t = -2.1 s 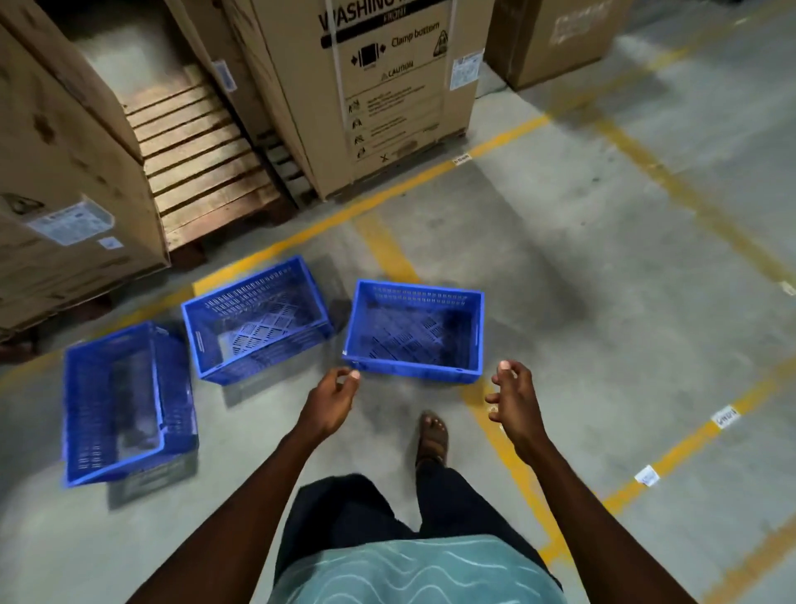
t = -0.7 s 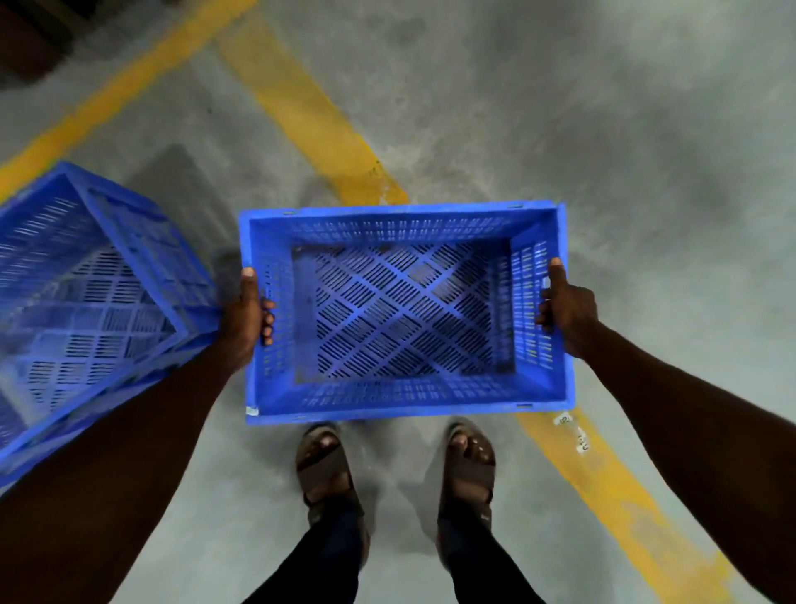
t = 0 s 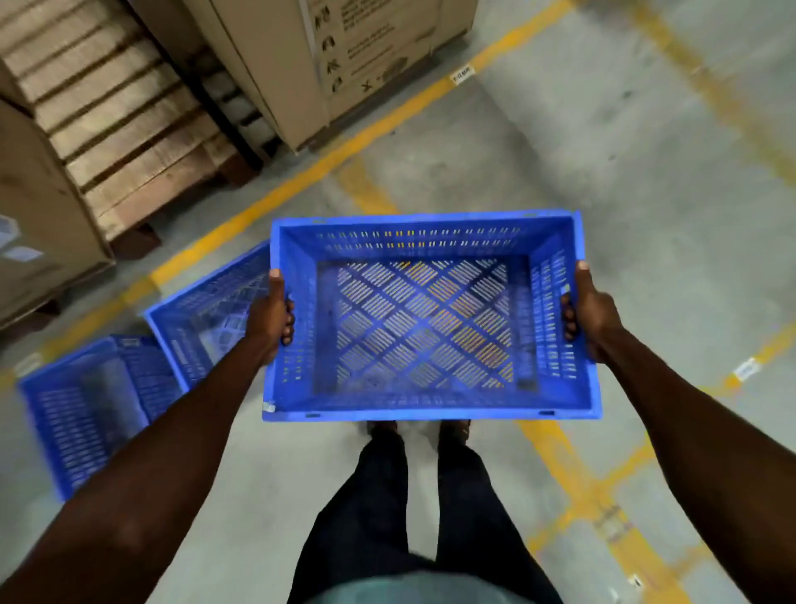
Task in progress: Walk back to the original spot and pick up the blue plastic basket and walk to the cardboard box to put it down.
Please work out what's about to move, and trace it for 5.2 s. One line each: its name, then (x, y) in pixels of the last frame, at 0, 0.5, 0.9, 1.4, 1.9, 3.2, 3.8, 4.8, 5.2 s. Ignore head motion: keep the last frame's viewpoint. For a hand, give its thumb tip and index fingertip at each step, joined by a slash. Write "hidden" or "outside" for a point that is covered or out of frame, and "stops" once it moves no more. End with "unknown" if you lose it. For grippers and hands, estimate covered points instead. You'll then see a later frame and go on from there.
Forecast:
blue lattice-bottom plastic basket: (429, 318) (396, 351) (388, 373) (328, 478) outside outside outside outside outside
left hand: (275, 267)/(289, 307) (186, 306)/(212, 347) (144, 379)/(183, 416) outside outside outside outside outside outside
right hand: (583, 260)/(568, 304) (590, 248)/(574, 301) (551, 208)/(551, 261) (392, 228)/(418, 275) (169, 570)/(249, 532) outside unknown

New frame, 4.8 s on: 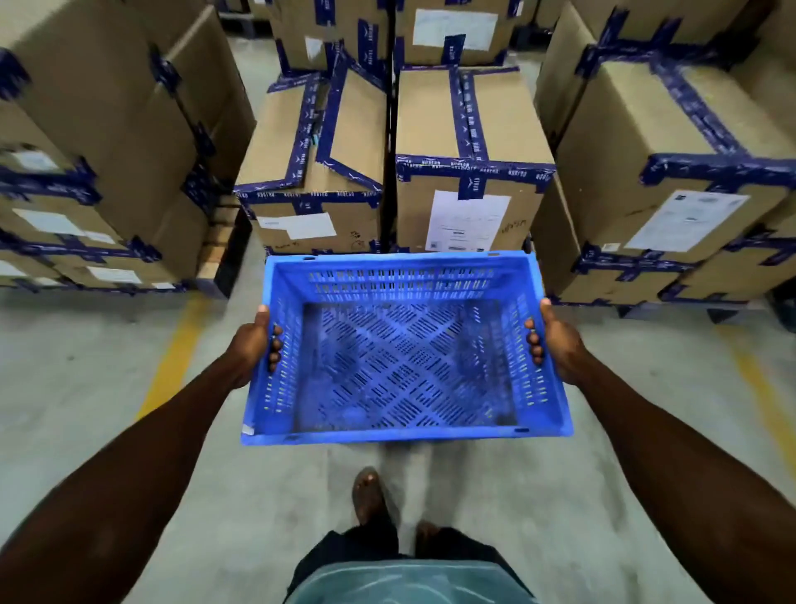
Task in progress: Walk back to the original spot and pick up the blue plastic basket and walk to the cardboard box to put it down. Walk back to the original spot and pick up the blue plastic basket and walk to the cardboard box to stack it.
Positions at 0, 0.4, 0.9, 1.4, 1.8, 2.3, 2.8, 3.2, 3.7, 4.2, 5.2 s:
blue lattice-bottom plastic basket: (404, 350) (393, 300) (397, 313) (394, 318) (395, 325) stops
left hand: (264, 304)/(278, 333) (283, 264)/(291, 287) (292, 279)/(298, 302) (288, 282)/(297, 309) (320, 302)/(295, 308) (436, 326)/(432, 312) (535, 555)/(537, 533) outside unknown
right hand: (544, 300)/(530, 328) (507, 271)/(495, 292) (502, 281)/(492, 305) (502, 287)/(492, 311) (483, 311)/(501, 304) (526, 380)/(562, 376) outside outside unknown

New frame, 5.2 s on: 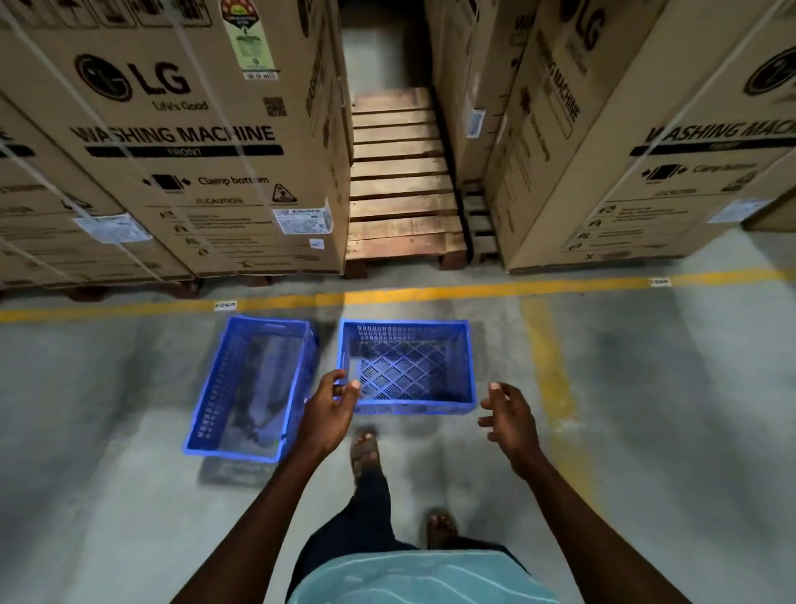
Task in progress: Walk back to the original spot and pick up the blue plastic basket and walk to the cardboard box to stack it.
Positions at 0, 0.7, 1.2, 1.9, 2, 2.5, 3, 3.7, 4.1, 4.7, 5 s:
blue lattice-bottom plastic basket: (405, 367) (405, 367) (401, 369) (387, 333) (388, 335) (342, 384) outside outside hidden hidden hidden
left hand: (358, 383)/(349, 378) (350, 338)/(347, 353) (340, 340)/(348, 355) (255, 303)/(275, 330) (245, 316)/(268, 345) (144, 498)/(198, 506) outside unknown
right hand: (493, 387)/(489, 389) (465, 332)/(466, 354) (469, 342)/(463, 364) (501, 264)/(500, 298) (501, 257)/(501, 294) (415, 239)/(426, 272) (155, 487)/(208, 506) unknown

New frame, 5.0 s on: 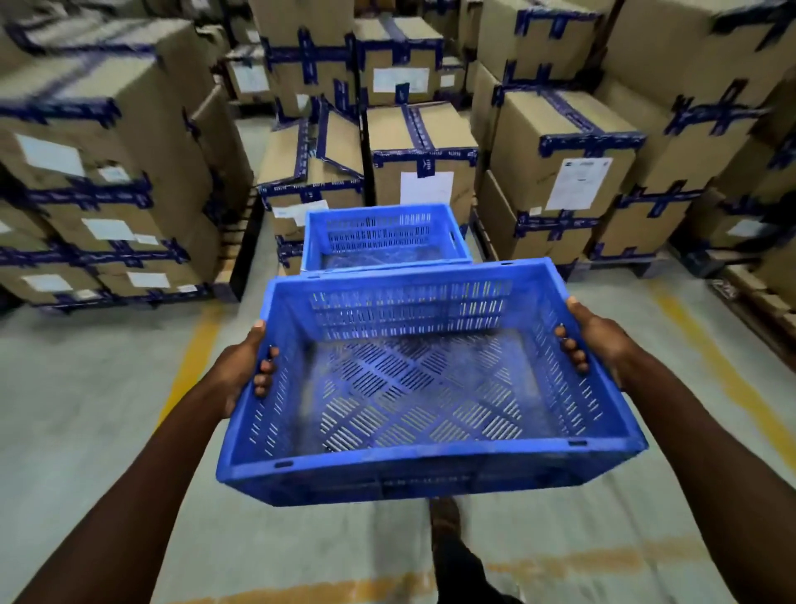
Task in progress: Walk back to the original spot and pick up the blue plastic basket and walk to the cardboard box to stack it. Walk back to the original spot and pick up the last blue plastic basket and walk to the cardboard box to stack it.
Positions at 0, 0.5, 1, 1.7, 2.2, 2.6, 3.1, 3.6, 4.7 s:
blue lattice-bottom plastic basket: (423, 380) (410, 249) (384, 196) (384, 217) (383, 210) stops
left hand: (264, 318)/(275, 355) (287, 207)/(301, 231) (281, 159)/(293, 178) (291, 176)/(301, 192) (294, 173)/(297, 193) (326, 199)/(308, 196) (405, 319)/(394, 306) outside unknown
right hand: (569, 294)/(561, 335) (511, 182)/(504, 206) (466, 145)/(460, 164) (462, 163)/(458, 182) (454, 163)/(464, 173) (450, 197)/(467, 187) (530, 350)/(560, 345) outside unknown

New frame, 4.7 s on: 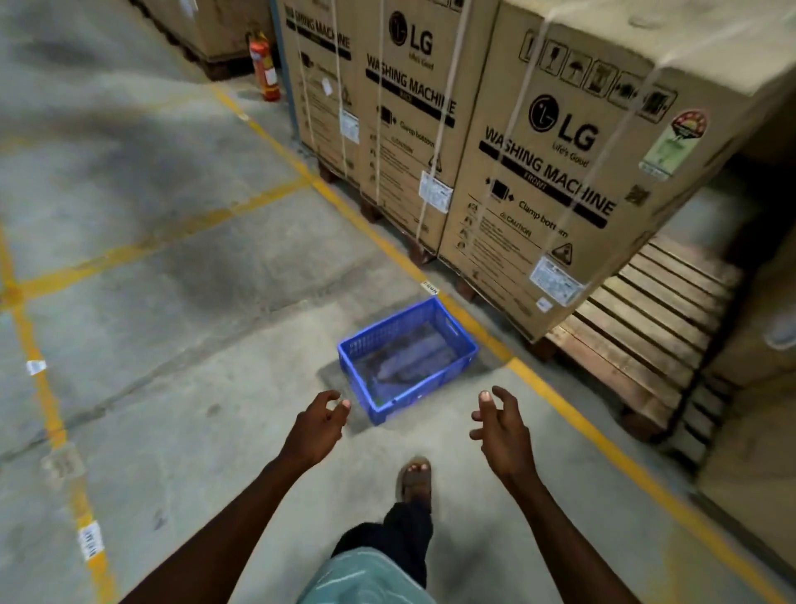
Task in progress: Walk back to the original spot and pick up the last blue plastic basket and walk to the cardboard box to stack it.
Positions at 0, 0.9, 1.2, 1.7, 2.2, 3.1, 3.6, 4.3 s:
blue solid-bottom plastic basket: (408, 359) (408, 359) (408, 359) (405, 363) (424, 324) (286, 354) (114, 437) outside
left hand: (347, 401)/(343, 398) (378, 299)/(375, 306) (361, 331)/(364, 344) (348, 357)/(362, 371) (343, 312)/(364, 329) (126, 489)/(183, 488) outside unknown
right hand: (486, 390)/(488, 387) (472, 261)/(476, 284) (449, 294)/(455, 305) (445, 304)/(448, 324) (468, 241)/(470, 256) (286, 204)/(301, 222) (58, 266)/(89, 283) outside

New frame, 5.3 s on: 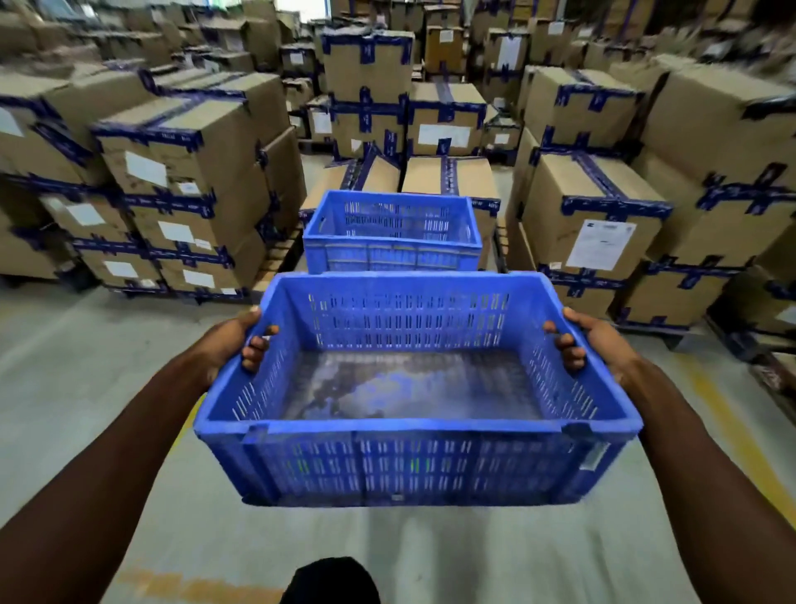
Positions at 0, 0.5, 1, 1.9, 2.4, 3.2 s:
blue solid-bottom plastic basket: (414, 386) (389, 211) (387, 174) (399, 189) (398, 187) (394, 179)
left hand: (262, 308)/(276, 333) (276, 147)/(287, 166) (301, 119)/(307, 138) (313, 138)/(318, 156) (313, 135)/(319, 157) (307, 159)/(297, 155)
right hand: (555, 308)/(549, 330) (504, 158)/(494, 174) (481, 126)/(475, 143) (482, 145)/(475, 161) (481, 143)/(475, 159) (478, 159)/(491, 165)

